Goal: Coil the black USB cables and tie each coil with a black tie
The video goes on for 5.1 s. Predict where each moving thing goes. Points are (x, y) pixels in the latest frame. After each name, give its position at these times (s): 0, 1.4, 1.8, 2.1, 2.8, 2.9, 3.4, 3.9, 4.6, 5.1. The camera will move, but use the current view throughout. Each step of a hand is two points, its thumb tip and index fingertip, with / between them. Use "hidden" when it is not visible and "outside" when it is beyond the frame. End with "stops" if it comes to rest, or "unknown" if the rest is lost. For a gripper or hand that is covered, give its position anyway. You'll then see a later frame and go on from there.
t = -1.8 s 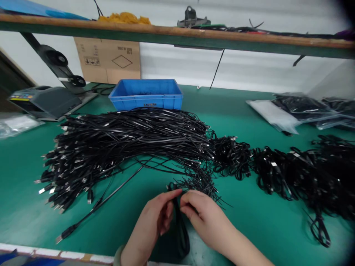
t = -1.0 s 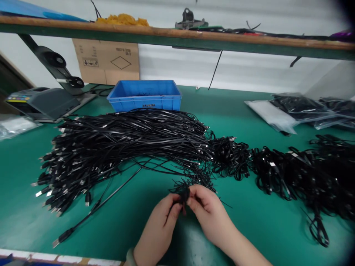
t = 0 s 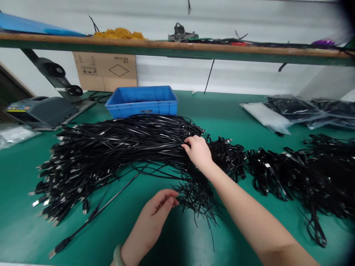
black USB cable: hidden (156, 158) (183, 209) (178, 215) (165, 203) (161, 203) (168, 200) (175, 199) (186, 201) (181, 209)
left hand: (171, 196)/(176, 196) (135, 197)/(139, 207) (174, 211)/(180, 221) (172, 216)/(174, 226) (171, 202)/(173, 210) (167, 201)/(168, 210) (171, 201)/(170, 212) (175, 204)/(174, 213) (176, 198)/(178, 215) (175, 215)/(175, 221)
right hand: (186, 144)/(185, 144) (241, 169)/(236, 166) (196, 205)/(188, 207) (191, 213)/(187, 218) (185, 189)/(186, 191) (189, 190)/(189, 192) (179, 205)/(180, 208) (174, 213)/(173, 199) (180, 205)/(178, 208) (183, 200)/(181, 207)

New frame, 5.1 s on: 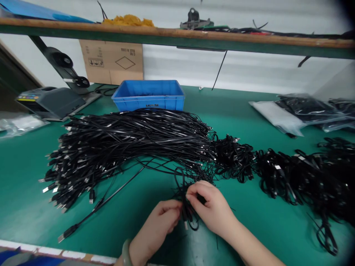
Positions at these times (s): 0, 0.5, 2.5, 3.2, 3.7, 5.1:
black USB cable: (186, 205) (186, 195) hidden hidden hidden hidden
black USB cable: hidden hidden (225, 172) (180, 213) (185, 211) (186, 202)
left hand: (180, 210)/(180, 216) (180, 213)/(188, 200) (140, 214)/(139, 236) (176, 215)/(173, 227) (185, 213)/(198, 216) (180, 202)/(181, 212)
right hand: (189, 197)/(187, 203) (192, 199)/(190, 205) (314, 145)/(309, 133) (189, 208)/(186, 218) (182, 183)/(185, 182) (180, 219)/(171, 199)

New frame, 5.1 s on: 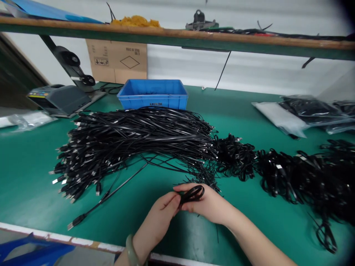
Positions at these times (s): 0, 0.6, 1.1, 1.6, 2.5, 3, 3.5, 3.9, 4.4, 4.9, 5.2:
black USB cable: (189, 196) (180, 206) (186, 210) (201, 178) hidden hidden hidden hidden hidden hidden hidden
black USB cable: hidden hidden hidden hidden hidden (232, 166) (191, 147) (187, 201) (189, 213) (183, 203) (183, 198)
black twist tie: (181, 199) (181, 192) (185, 194) (199, 182) hidden hidden hidden hidden hidden hidden hidden
left hand: (183, 195)/(183, 205) (171, 185)/(179, 191) (178, 199)/(185, 190) (187, 193)/(197, 201) (160, 179)/(162, 172) (180, 167)/(186, 171) (167, 179)/(173, 185) (182, 203)/(185, 208) (174, 234)/(186, 232) (173, 187)/(166, 203) (175, 183)/(169, 198)
right hand: (182, 211)/(174, 192) (187, 197)/(182, 204) (185, 196)/(188, 200) (204, 179)/(207, 162) (190, 141)/(190, 142) unknown

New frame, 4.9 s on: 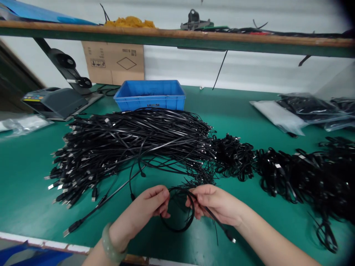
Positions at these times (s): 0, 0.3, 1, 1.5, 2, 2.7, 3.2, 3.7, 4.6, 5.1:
black USB cable: (180, 207) (181, 201) (179, 201) (164, 193) (171, 185) (186, 192) (190, 208) (190, 214) (187, 204) (180, 206)
black twist tie: hidden hidden hidden hidden (179, 192) (178, 187) (181, 201) (181, 209) (188, 198) (182, 197)
left hand: (170, 191)/(164, 207) (172, 187)/(166, 202) (184, 202)/(183, 212) (172, 196)/(168, 206) (175, 191)/(175, 198) (179, 205)/(185, 203) (180, 193)/(183, 211) (186, 204)/(182, 220) (185, 211)/(198, 225) (172, 195)/(183, 195)
right hand: (197, 199)/(188, 208) (194, 188)/(190, 198) (190, 183)/(189, 184) (189, 179)/(189, 182) (181, 190)/(181, 178) (178, 187)/(184, 189) (180, 201)/(184, 206) (182, 213)/(175, 212) (186, 191)/(191, 196) (183, 200)/(187, 207)

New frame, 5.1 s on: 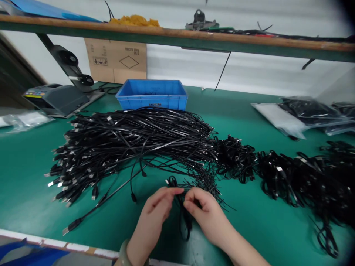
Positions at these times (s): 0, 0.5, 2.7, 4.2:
black USB cable: (182, 207) (186, 199) hidden hidden
black USB cable: hidden hidden (152, 196) (161, 195)
black twist tie: (184, 197) (187, 205) hidden hidden
left hand: (173, 195)/(184, 196) (184, 209)/(185, 230) unknown
right hand: (185, 201)/(189, 208) (189, 205)/(192, 207) (187, 195)/(180, 199) (188, 197)/(187, 200)

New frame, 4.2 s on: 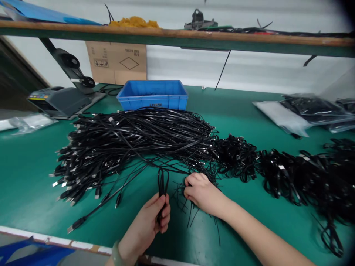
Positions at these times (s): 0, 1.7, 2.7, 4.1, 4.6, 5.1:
black USB cable: (163, 194) (172, 203) (236, 150) hidden hidden hidden
black USB cable: hidden hidden hidden (131, 178) (175, 204) (182, 195)
black twist tie: hidden (178, 196) (236, 150) hidden hidden hidden
right hand: (189, 195)/(188, 199) (183, 196)/(179, 201) (231, 158)/(232, 144) (194, 191)/(189, 190) (190, 191)/(181, 198) (190, 181)/(186, 182)

